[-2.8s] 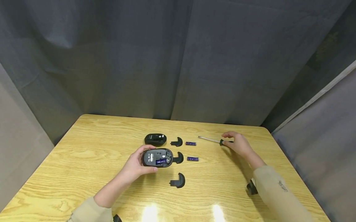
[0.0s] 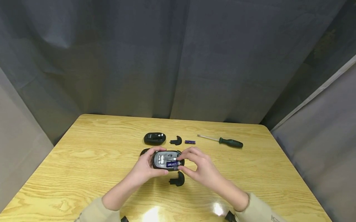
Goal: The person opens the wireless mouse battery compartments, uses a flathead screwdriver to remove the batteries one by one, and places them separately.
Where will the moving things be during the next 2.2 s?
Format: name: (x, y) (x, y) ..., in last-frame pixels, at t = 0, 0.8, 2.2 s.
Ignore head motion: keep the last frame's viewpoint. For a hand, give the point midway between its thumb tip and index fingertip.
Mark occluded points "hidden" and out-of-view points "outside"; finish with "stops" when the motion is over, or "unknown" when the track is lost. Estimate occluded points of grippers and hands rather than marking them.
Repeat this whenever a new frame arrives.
black wireless mouse: (167, 160) (166, 160) (152, 170)
blue AA battery: (173, 164) (174, 164) (192, 174)
left hand: (172, 159) (171, 159) (158, 169)
right hand: (183, 163) (186, 162) (202, 172)

